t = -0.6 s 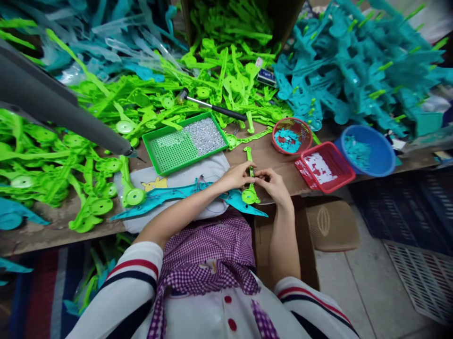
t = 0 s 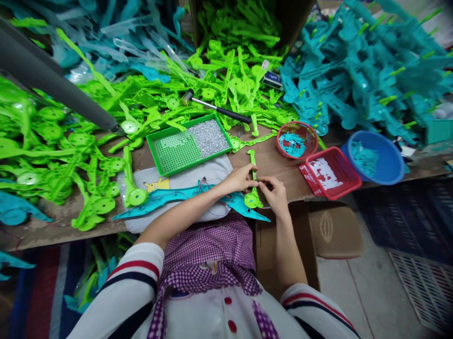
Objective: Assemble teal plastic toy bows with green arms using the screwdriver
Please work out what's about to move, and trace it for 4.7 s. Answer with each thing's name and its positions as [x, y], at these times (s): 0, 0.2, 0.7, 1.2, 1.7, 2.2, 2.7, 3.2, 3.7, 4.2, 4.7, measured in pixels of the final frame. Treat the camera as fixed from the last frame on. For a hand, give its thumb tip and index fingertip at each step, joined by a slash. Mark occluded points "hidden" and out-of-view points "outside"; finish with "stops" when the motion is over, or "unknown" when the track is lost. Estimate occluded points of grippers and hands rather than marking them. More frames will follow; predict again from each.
left hand: [258, 185]/[259, 172] [257, 185]/[259, 172] [257, 186]/[258, 172] [257, 186]/[258, 174] [256, 186]/[256, 171] [256, 185]/[254, 166] [233, 215]/[241, 197] [242, 189]/[240, 182] [248, 190]/[253, 187] [247, 197]/[253, 194] [239, 200]/[248, 199]
right hand: [258, 183]/[256, 181] [260, 183]/[255, 181] [260, 179]/[255, 180] [255, 182]/[257, 180] [256, 179]/[254, 178] [255, 179]/[253, 178] [254, 179]/[248, 177] stops

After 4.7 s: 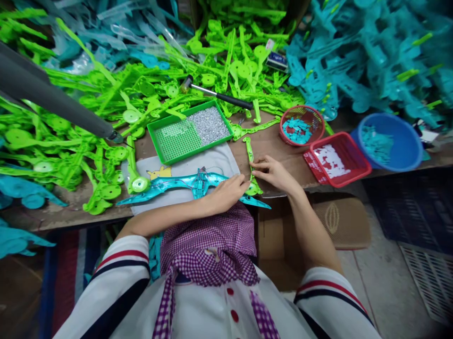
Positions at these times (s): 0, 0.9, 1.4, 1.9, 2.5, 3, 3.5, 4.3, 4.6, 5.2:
green bow arm half with wiring channel: [252, 165] [250, 165] [250, 166] [251, 166] [249, 166] [250, 166] [250, 166] [250, 165] [250, 165] [264, 173]
left hand: [238, 188]/[248, 187] [238, 190]/[247, 189] [239, 185]/[247, 185] [233, 189]/[238, 191] [232, 191]/[240, 193] [230, 192]/[237, 192] [232, 190]/[240, 192] [233, 190]/[237, 193] [233, 191]/[238, 193] [236, 190]/[240, 189]
right hand: [252, 173]/[247, 165] [251, 180]/[246, 165] [250, 178]/[244, 164] [250, 178]/[245, 164] [250, 178]/[245, 164] [250, 178]/[244, 164] [257, 178]/[252, 163] [255, 194]/[249, 185] [257, 197]/[254, 187] [249, 193]/[251, 195]

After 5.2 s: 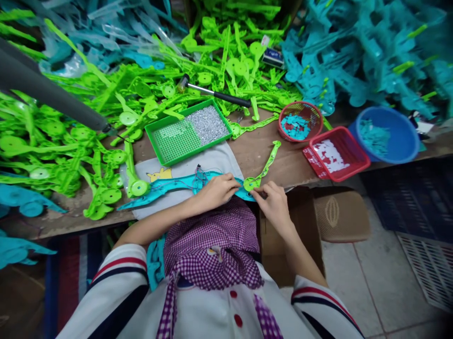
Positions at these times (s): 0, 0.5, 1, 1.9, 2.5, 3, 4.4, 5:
left hand: [238, 188]/[242, 188] [234, 184]/[238, 188] [228, 184]/[233, 185] [215, 205]/[225, 191] [210, 166]/[217, 170] [207, 159]/[216, 169] [210, 161]/[214, 172] [229, 176]/[228, 179]
right hand: [251, 191]/[253, 193] [251, 191]/[247, 180] [249, 195]/[241, 183] stops

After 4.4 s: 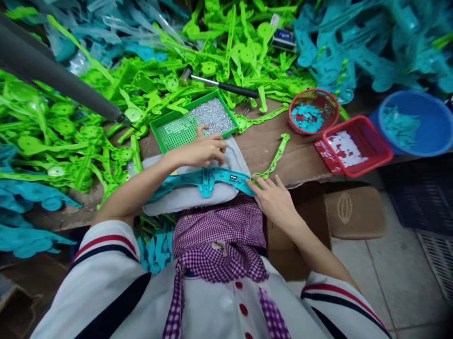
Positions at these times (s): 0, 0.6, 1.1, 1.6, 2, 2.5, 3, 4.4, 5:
left hand: [215, 156]/[219, 168] [235, 172]/[234, 175] [237, 173]/[240, 172] [229, 172]/[240, 180] [237, 177]/[239, 179] [233, 172]/[241, 183] [231, 171]/[239, 179] [219, 270]/[222, 272] [211, 270]/[215, 271]
right hand: [255, 191]/[247, 181] [254, 190]/[246, 181] [254, 191]/[246, 180] [254, 190]/[246, 181] [254, 190]/[246, 181] [254, 190]/[246, 181] [254, 190]/[245, 180] [267, 165]/[260, 162] [273, 164]/[266, 162]

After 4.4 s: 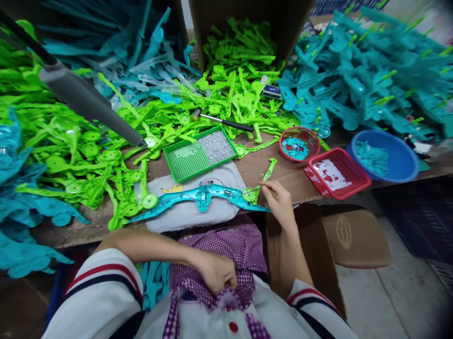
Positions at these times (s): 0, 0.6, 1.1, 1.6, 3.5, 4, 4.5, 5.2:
translucent plastic insert: hidden hidden hidden hidden [184, 82] [229, 133] [265, 165] [273, 178]
left hand: [219, 293]/[222, 295] [212, 294]/[216, 294] [218, 276]/[215, 264] [227, 234]/[227, 234] unknown
right hand: [264, 187]/[258, 184] [269, 186]/[263, 184] [266, 176]/[260, 175] [294, 160]/[288, 156] [191, 89]/[194, 82] [242, 139]/[251, 138] [262, 186]/[262, 180] [269, 179]/[271, 183]

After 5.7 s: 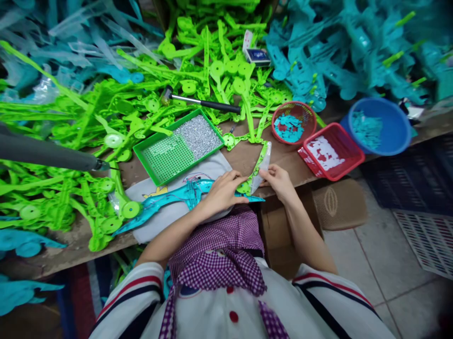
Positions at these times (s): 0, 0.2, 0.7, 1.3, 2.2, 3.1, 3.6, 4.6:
green bow arm cover half: hidden hidden hidden hidden [280, 97] [345, 9] [288, 126] [266, 174]
left hand: [249, 201]/[248, 179] [253, 190]/[247, 182] [255, 186]/[246, 181] [255, 185]/[245, 182] [254, 185]/[245, 182] [254, 186]/[245, 181] [252, 181]/[245, 179] [251, 186]/[257, 181]
right hand: [258, 170]/[262, 171] [255, 171]/[262, 172] [265, 154]/[262, 145] [281, 131]/[279, 119] [277, 97]/[282, 92] [324, 40]/[324, 55] [263, 138]/[282, 109] [269, 194]/[275, 186]

